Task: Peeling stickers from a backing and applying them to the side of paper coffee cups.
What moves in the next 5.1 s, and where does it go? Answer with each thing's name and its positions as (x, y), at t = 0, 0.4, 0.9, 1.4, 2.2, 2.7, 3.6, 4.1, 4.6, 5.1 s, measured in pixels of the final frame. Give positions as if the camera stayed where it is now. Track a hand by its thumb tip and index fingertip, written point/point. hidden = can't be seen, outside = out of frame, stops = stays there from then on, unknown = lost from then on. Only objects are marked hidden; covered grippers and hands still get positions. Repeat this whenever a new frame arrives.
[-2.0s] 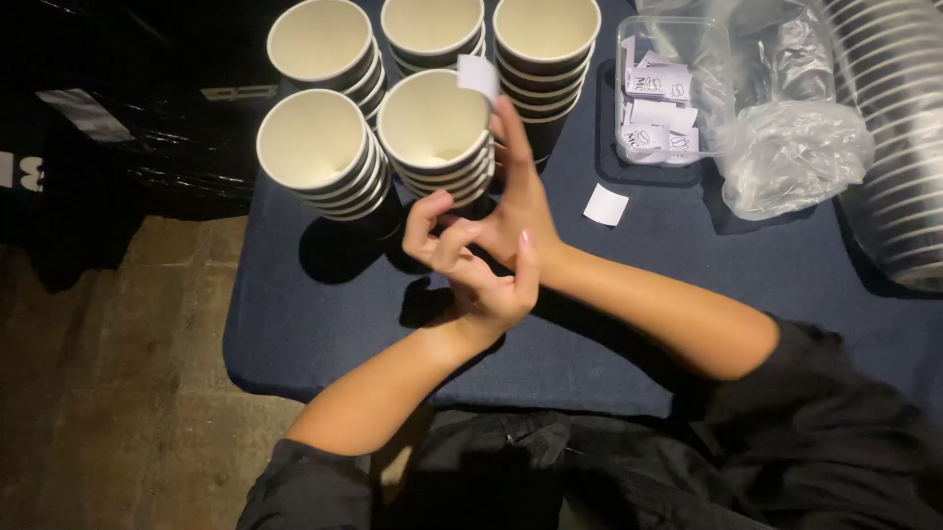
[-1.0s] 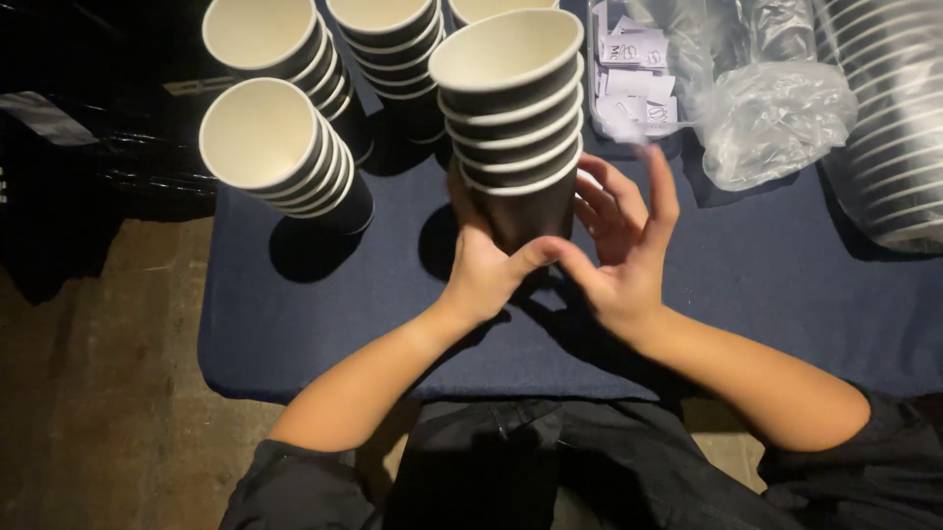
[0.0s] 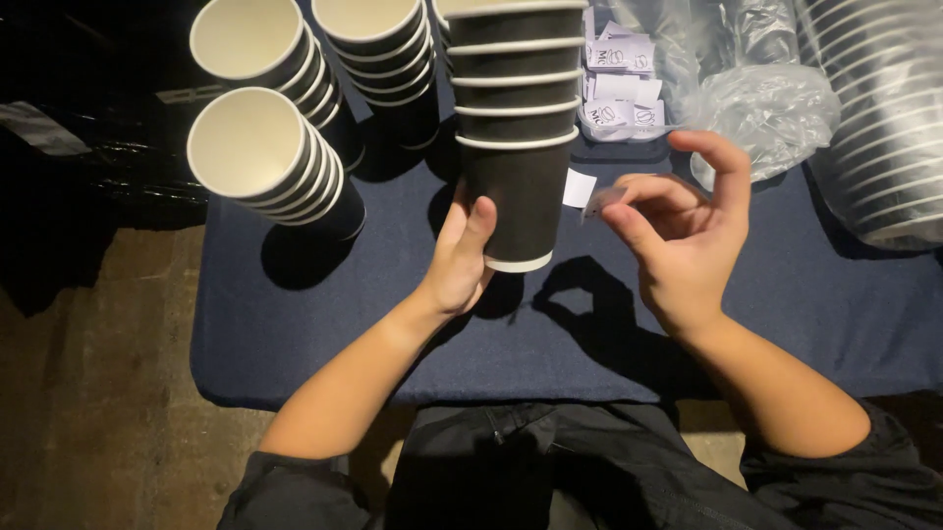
stack of black paper cups: (514, 74) (536, 96) (536, 94) (529, 94) (527, 93) (529, 94) (520, 94) (512, 84) (480, 78) (502, 92)
black paper cup: (517, 203) (536, 207) (541, 206) (540, 208) (539, 208) (541, 209) (544, 209) (538, 201) (525, 194) (535, 217)
black paper cup: (516, 125) (537, 149) (540, 146) (534, 148) (533, 148) (536, 148) (535, 156) (528, 147) (506, 136) (520, 154)
white MC logo sticker: (601, 202) (579, 218) (567, 218) (563, 219) (561, 217) (563, 215) (567, 217) (568, 203) (542, 197) (550, 220)
left hand: (484, 200)/(501, 156) (515, 202)/(523, 159) (515, 204)/(522, 172) (517, 207)/(518, 164) (517, 207)/(518, 165) (519, 207)/(518, 164) (523, 213)/(518, 163) (515, 214)/(504, 151) (496, 207)/(498, 152) (505, 226)/(513, 160)
right hand: (606, 204)/(675, 145) (599, 214)/(659, 176) (589, 215)/(654, 186) (586, 217)/(649, 191) (583, 216)/(648, 190) (583, 216)/(645, 190) (576, 217)/(650, 189) (550, 246)/(614, 193) (533, 268)/(574, 203) (509, 274)/(555, 194)

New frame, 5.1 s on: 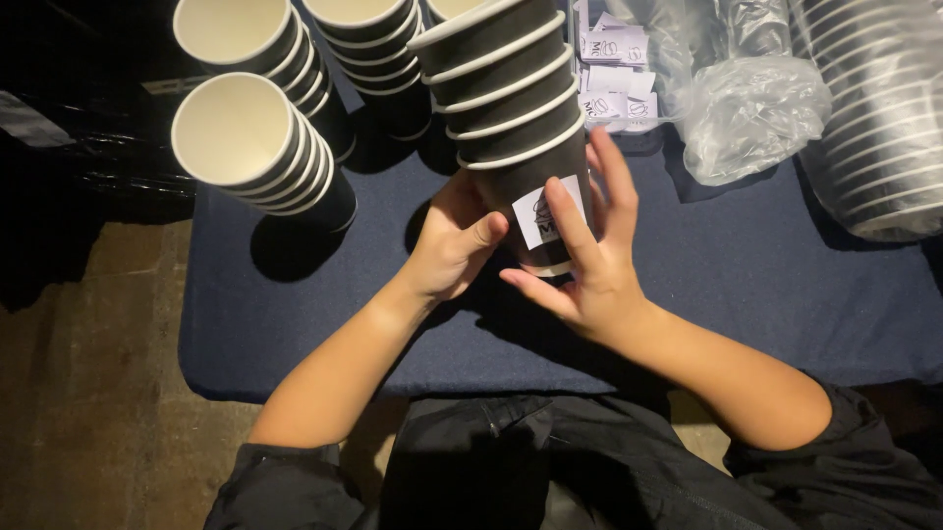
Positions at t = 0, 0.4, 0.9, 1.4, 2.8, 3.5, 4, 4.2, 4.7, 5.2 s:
stack of black paper cups: (498, 82) (499, 83) (487, 90) (479, 90) (459, 102) stops
black paper cup: (532, 211) (537, 216) (536, 203) (529, 201) stops
black paper cup: (517, 146) (518, 150) (514, 153) (509, 153) (499, 160) (498, 156) stops
white MC logo sticker: (547, 213) (548, 219) (560, 204) (553, 204) (552, 196) (551, 194) (548, 193) (546, 192) (545, 192) (540, 198)
left hand: (501, 220)/(509, 152) (501, 225)/(508, 170) (514, 223)/(497, 154) (520, 218)/(488, 143) (512, 227)/(453, 143) (513, 226)/(464, 144) (505, 226)/(469, 144) (505, 221)/(469, 146) (504, 221)/(464, 146) (499, 220)/(472, 144)
right hand: (505, 269)/(552, 187) (508, 280)/(597, 161) (504, 260)/(603, 170) (501, 243)/(564, 166) (491, 286)/(510, 209) (497, 267)/(509, 202) (527, 289)/(528, 189) (526, 278)/(530, 181) (539, 271)/(541, 177) (586, 230)/(581, 124)

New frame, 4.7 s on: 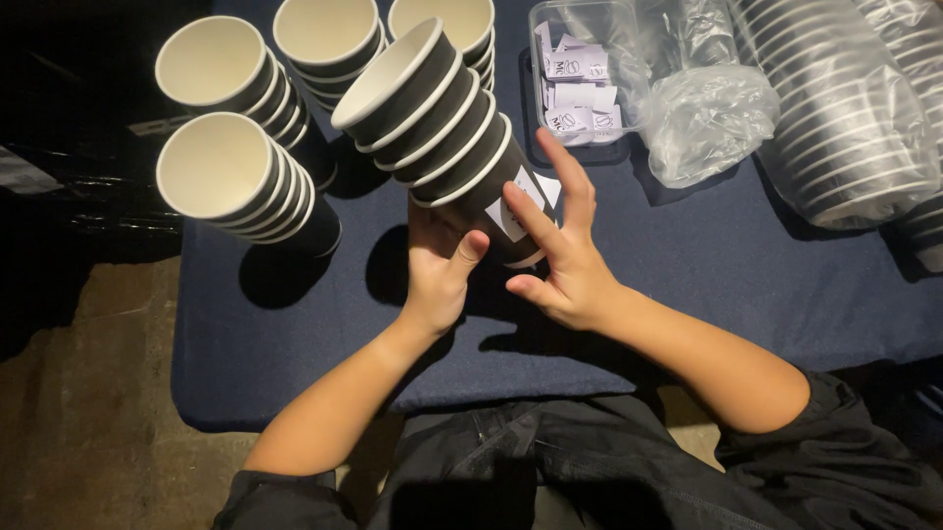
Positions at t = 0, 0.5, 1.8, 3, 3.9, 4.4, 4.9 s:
stack of black paper cups: (423, 124) (425, 123) (426, 99) (720, 142) (489, 251) (471, 163) (468, 163)
black paper cup: (494, 208) (498, 212) (478, 196) (497, 198) (478, 176) (471, 106) (466, 105)
black paper cup: (461, 174) (464, 172) (449, 143) (617, 164) (520, 189) (467, 203) (467, 194)
white MC logo sticker: (514, 206) (512, 212) (492, 195) hidden (488, 242) hidden hidden
left hand: (478, 236)/(437, 168) (474, 235)/(444, 165) (445, 209)/(445, 160) (522, 248)/(472, 158) (504, 292)/(424, 131) (477, 193)/(434, 121) (485, 201)/(434, 142)
right hand: (513, 281)/(507, 192) (552, 239)/(541, 141) (486, 327)/(461, 256) (588, 217)/(645, 151) (491, 266)/(519, 165) (577, 111)/(566, 98) (569, 123)/(562, 120)

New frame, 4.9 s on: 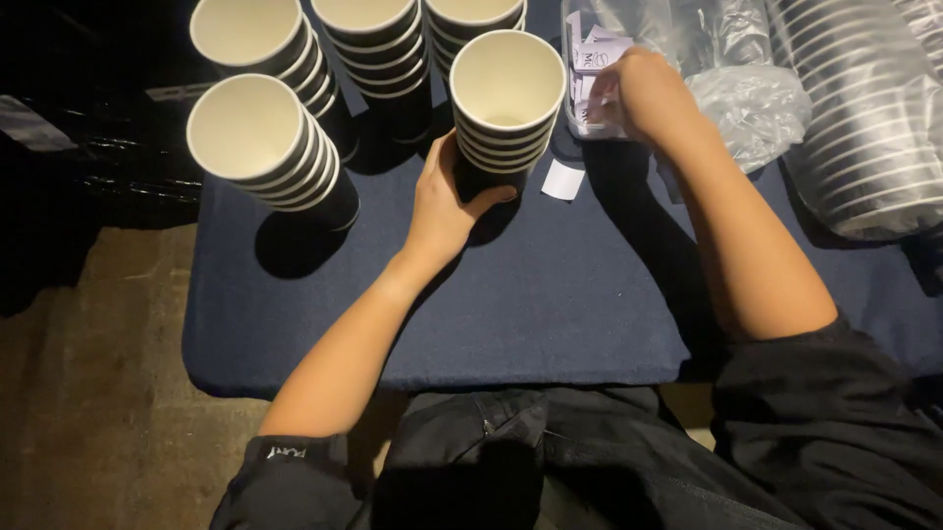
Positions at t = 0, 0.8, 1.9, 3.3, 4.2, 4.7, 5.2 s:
white MC logo sticker: hidden (569, 239) (533, 198) (531, 200) (537, 198) (537, 202) (562, 216)
white sticker backing paper: hidden hidden hidden hidden (555, 198) (574, 174) (587, 154)
left hand: (512, 190)/(465, 126) (545, 244)/(555, 238) (541, 222)/(546, 214) (540, 221)/(548, 218) (533, 208)/(531, 211) (527, 205)/(525, 208) (554, 244)/(562, 248)
right hand: (599, 117)/(593, 114) (558, 213)/(558, 201) (548, 227)/(547, 219) (551, 226)/(551, 219) (575, 202)/(576, 195) (600, 174)/(605, 173) (601, 185)/(591, 215)

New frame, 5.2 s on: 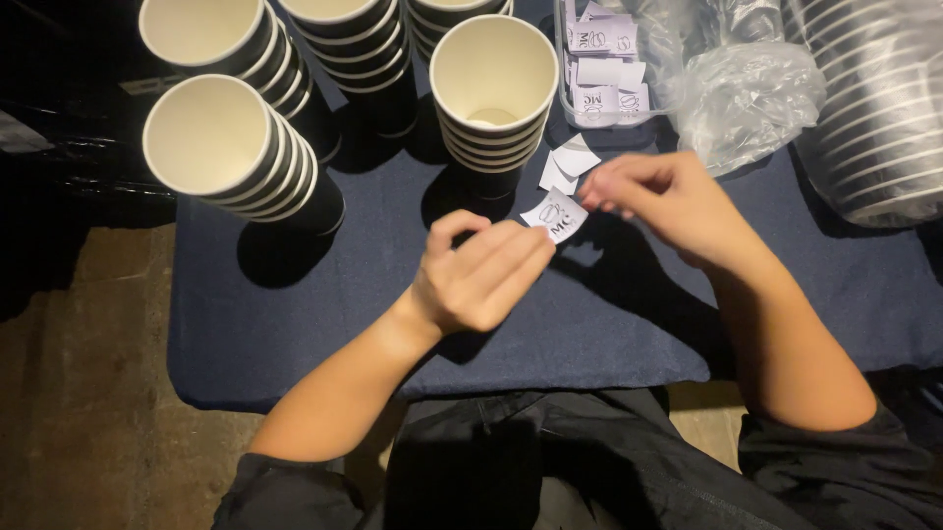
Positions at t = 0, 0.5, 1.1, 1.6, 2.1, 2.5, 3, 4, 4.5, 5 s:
stack of black paper cups: (491, 146) (491, 146) (517, 137) (491, 89) (501, 94) (502, 95) (502, 96) (473, 92) (477, 94) (470, 88)
black paper cup: (494, 77) (494, 77) (525, 73) (477, 35) (493, 44) (492, 44) (493, 45) (453, 44) stops
black paper cup: (486, 184) (486, 184) (504, 184) (517, 191) (527, 200) (527, 201) (528, 202) (523, 195) stops
white MC logo sticker: (556, 215) (553, 226) (548, 219) (557, 209) (550, 206) (549, 204) (551, 205) (542, 201) stops
left hand: (548, 246)/(556, 250) (554, 262)/(562, 266) (535, 195)/(476, 120) (515, 184)/(499, 148) (523, 199)/(507, 151) (526, 204)/(509, 150) (528, 207)/(511, 152) (512, 200)/(493, 143) (519, 204)/(502, 138) (521, 195)/(506, 131)
right hand: (598, 176)/(587, 209) (576, 223)/(575, 218) (557, 214)/(560, 207) (575, 202)/(586, 205) (573, 199)/(582, 201) (574, 198)/(580, 200) (572, 199)/(581, 198) (518, 258)/(538, 173) (516, 260)/(557, 156) (513, 265)/(582, 130)

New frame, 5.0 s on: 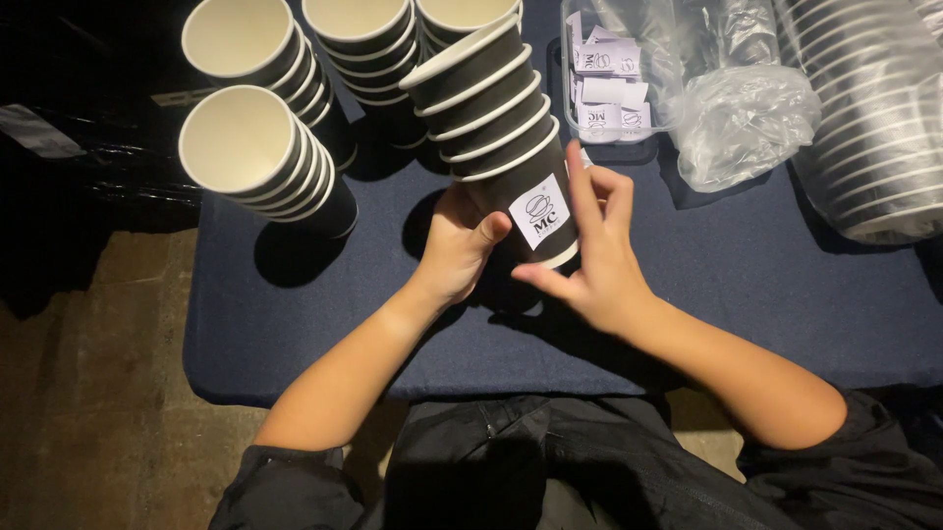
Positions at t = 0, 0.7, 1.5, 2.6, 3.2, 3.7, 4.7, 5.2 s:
stack of black paper cups: (477, 107) (502, 95) (492, 105) (490, 108) (486, 78) (489, 80) (672, 133) (541, 184)
black paper cup: (463, 63) (488, 48) (475, 59) (471, 62) (473, 22) (477, 23) (747, 94) (532, 187)
black paper cup: (526, 208) (534, 199) (527, 199) (531, 196) (515, 202) (514, 199) (547, 218) (376, 188)
white MC logo sticker: (539, 211) (562, 200) (562, 184) (564, 190) (519, 205) (525, 199) (548, 257) hidden
left hand: (522, 207)/(510, 148) (556, 248)/(510, 161) (567, 246)/(507, 172) (564, 248)/(505, 179) (513, 259)/(509, 170) (507, 244)/(496, 164) (561, 282)/(549, 168) (484, 192)/(371, 127)
right hand: (514, 274)/(581, 149) (512, 254)/(573, 149) (527, 244)/(559, 164) (531, 247)/(534, 185) (531, 241)/(573, 171) (548, 235)/(547, 195) (582, 190)/(640, 94) (531, 223)/(582, 129)

